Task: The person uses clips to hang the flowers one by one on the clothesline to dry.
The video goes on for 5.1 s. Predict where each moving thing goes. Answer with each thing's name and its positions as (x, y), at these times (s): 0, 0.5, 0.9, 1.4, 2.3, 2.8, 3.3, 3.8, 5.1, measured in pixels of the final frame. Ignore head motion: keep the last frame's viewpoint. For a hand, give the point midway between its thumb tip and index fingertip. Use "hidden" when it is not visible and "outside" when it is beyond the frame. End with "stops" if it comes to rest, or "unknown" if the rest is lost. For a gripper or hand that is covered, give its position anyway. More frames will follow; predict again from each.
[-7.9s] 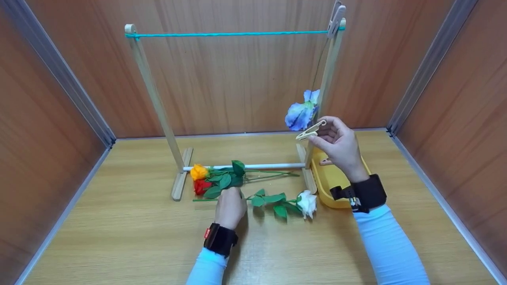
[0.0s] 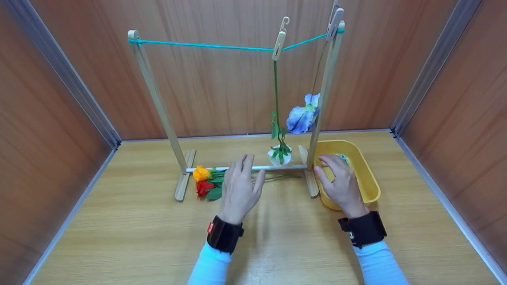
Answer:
pink clothespin: hidden hidden hidden (329, 163) (329, 163) (326, 162) (324, 163) (323, 163) (291, 187)
left hand: (254, 162) (258, 177) (269, 181) (297, 186) (310, 181) (309, 182) (307, 182) (299, 181) (284, 190)
right hand: (314, 163) (314, 169) (317, 169) (333, 165) (330, 164) (329, 168) (324, 167) (325, 167) (289, 187)

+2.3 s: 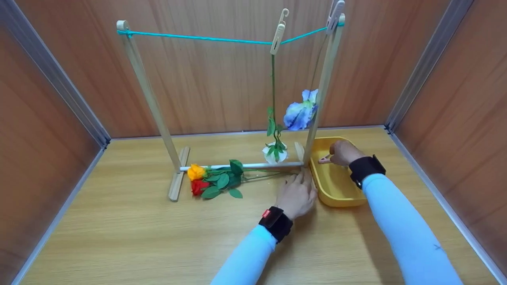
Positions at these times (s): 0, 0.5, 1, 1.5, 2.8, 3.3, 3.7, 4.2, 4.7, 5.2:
pink clothespin: (326, 160) (322, 159) (321, 160) (321, 160) (290, 185) (287, 179) (291, 177) (302, 171) (308, 169) (309, 168)
left hand: (308, 178) (307, 179) (305, 180) (296, 179) (282, 188) (281, 186) (286, 186) (269, 184) (253, 181) (251, 180)
right hand: (327, 161) (326, 165) (321, 164) (322, 164) (287, 185) (287, 180) (287, 179) (297, 175) (303, 171) (304, 171)

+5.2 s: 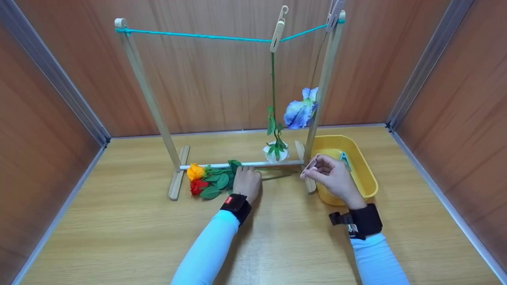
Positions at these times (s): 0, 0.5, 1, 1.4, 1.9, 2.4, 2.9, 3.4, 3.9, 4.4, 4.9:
pink clothespin: (309, 167) (308, 168) (309, 167) (309, 168) (309, 168) (308, 168) (308, 168) (307, 168) (307, 165) (307, 161) (300, 149)
red rose: (230, 180) (233, 177) (233, 166) (233, 183) (235, 203) (236, 206) (238, 205) (236, 208) (235, 202) (237, 193) (239, 182)
orange rose: (228, 169) (231, 170) (234, 176) stops
left hand: (251, 178) (251, 177) (252, 170) (256, 182) (256, 200) (255, 205) (254, 203) (253, 205) (250, 197) (252, 184) (248, 170)
right hand: (304, 170) (304, 170) (305, 170) (304, 170) (303, 171) (302, 171) (302, 172) (302, 172) (302, 170) (302, 165) (294, 154)

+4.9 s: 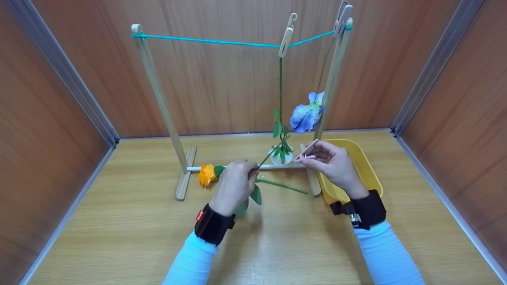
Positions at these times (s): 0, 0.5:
pink clothespin: (306, 152) (291, 139)
red rose: (247, 182) (249, 163)
left hand: (255, 171) (250, 154)
right hand: (300, 157) (287, 143)

